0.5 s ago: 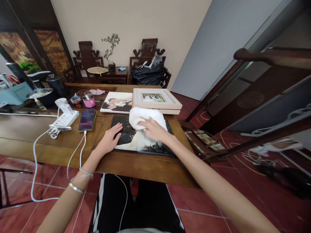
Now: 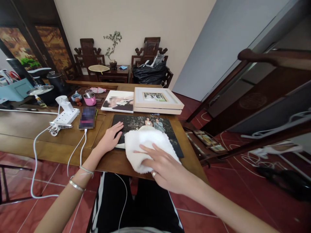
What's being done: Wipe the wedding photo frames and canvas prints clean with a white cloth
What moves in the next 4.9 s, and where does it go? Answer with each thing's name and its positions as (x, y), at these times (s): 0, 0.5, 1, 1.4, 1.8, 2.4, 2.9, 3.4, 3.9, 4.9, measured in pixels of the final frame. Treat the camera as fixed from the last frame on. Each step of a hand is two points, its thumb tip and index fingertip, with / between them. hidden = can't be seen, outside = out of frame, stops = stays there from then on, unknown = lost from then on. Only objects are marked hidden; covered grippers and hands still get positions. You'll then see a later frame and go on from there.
white cleaning cloth: (150, 150) (144, 120) (151, 148) (141, 126) (148, 145) (129, 116) (164, 121) (169, 148) (167, 121) (164, 120)
left hand: (123, 132)/(126, 126) (123, 132)/(126, 126) (123, 132)/(126, 126) (118, 127)/(121, 118) (122, 130)/(124, 120) (123, 133)/(126, 127) stops
right hand: (159, 172)/(140, 170) (141, 130)/(131, 126) (161, 169)/(144, 167) (136, 139)/(125, 135) (156, 167)/(139, 164) (124, 120)/(114, 118) (170, 134)/(164, 134) (186, 169)/(179, 173) (169, 133)/(161, 132) (168, 131)/(159, 130)

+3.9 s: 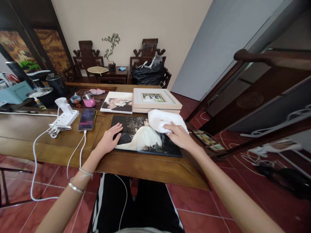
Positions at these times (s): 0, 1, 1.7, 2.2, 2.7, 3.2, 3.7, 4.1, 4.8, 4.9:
white cleaning cloth: (166, 121) (163, 120) (164, 132) (163, 136) (154, 128) (151, 141) (145, 124) (144, 131) (153, 123) (150, 122)
right hand: (168, 133)/(160, 132) (167, 132)/(158, 130) (173, 148)/(162, 148) (166, 155)/(153, 153) (158, 141)/(147, 140) (154, 162)/(140, 160) (143, 135)/(133, 132) (142, 145)/(132, 142) (148, 133)/(140, 129) (142, 131)/(135, 126)

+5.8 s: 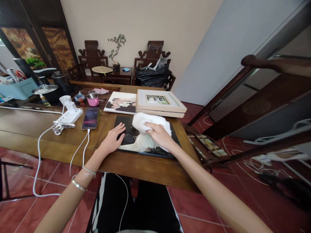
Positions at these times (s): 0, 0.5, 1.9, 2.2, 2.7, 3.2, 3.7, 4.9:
white cleaning cloth: (152, 124) (146, 120) (173, 140) (175, 155) (165, 124) (161, 144) (158, 130) (149, 150)
right hand: (148, 131)/(141, 131) (145, 126)/(138, 124) (181, 157)/(178, 161) (190, 175)/(180, 175) (165, 134)/(156, 132) (167, 162)/(156, 162) (155, 142)/(147, 141) (150, 172)/(136, 169)

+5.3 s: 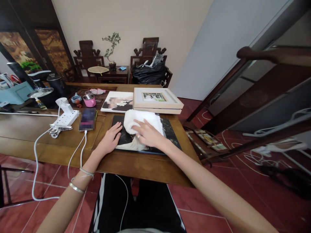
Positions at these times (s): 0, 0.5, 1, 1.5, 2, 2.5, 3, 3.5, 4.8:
white cleaning cloth: (143, 123) (148, 148) (159, 124) (140, 146) (139, 122) (144, 120) (166, 154) (162, 119) (150, 140)
left hand: (121, 133)/(125, 127) (121, 133)/(125, 126) (121, 132)/(124, 125) (120, 130)/(122, 120) (122, 133)/(126, 128) stops
right hand: (138, 134)/(130, 130) (150, 171)/(137, 169) (150, 133)/(144, 130) (147, 169)/(134, 170) (134, 129)/(126, 128) (143, 126)/(136, 127) (171, 176)/(164, 180) (164, 128)/(161, 130) (150, 160)/(138, 159)

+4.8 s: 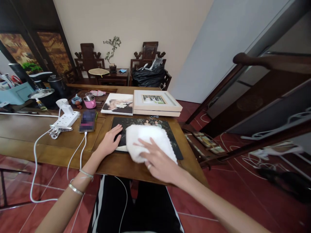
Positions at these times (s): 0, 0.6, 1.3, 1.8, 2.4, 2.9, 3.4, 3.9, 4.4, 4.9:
white cleaning cloth: (149, 142) (131, 127) (142, 122) (187, 156) (244, 120) (169, 135) (167, 134) (161, 127) (169, 151) (159, 125)
wedding photo panel with stand: (144, 137) (144, 137) (142, 129) (178, 113) (149, 140) (144, 138) (143, 137) stops
left hand: (122, 135)/(125, 128) (110, 123)/(112, 115) (67, 101)/(98, 81) (125, 134)/(129, 132) (117, 128)/(119, 131) (117, 126)/(116, 130) (120, 132)/(114, 129) (120, 135)/(120, 127) (119, 135)/(121, 127) (117, 134)/(120, 126)
right hand: (150, 162)/(138, 161) (124, 139)/(117, 136) (136, 144)/(125, 139) (205, 114)/(224, 105) (222, 132)/(243, 124) (176, 151)/(161, 149) (171, 150)/(156, 146) (168, 139)/(152, 137) (182, 172)/(162, 172) (165, 138)/(150, 134)

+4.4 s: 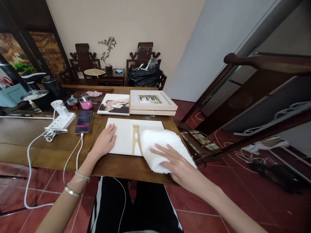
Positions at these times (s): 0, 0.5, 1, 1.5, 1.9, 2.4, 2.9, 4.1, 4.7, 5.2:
white cleaning cloth: (165, 150) (156, 125) (161, 142) (158, 131) (163, 145) (157, 128) (165, 150) (156, 128) (151, 154) (144, 124)
right hand: (178, 170)/(160, 172) (162, 137)/(147, 134) (174, 160)/(155, 160) (164, 145)/(149, 142) (176, 165)/(158, 165) (161, 141)/(148, 138) (179, 170)/(160, 169) (158, 141)/(143, 136) (157, 175)/(138, 174) (142, 136)/(131, 132)

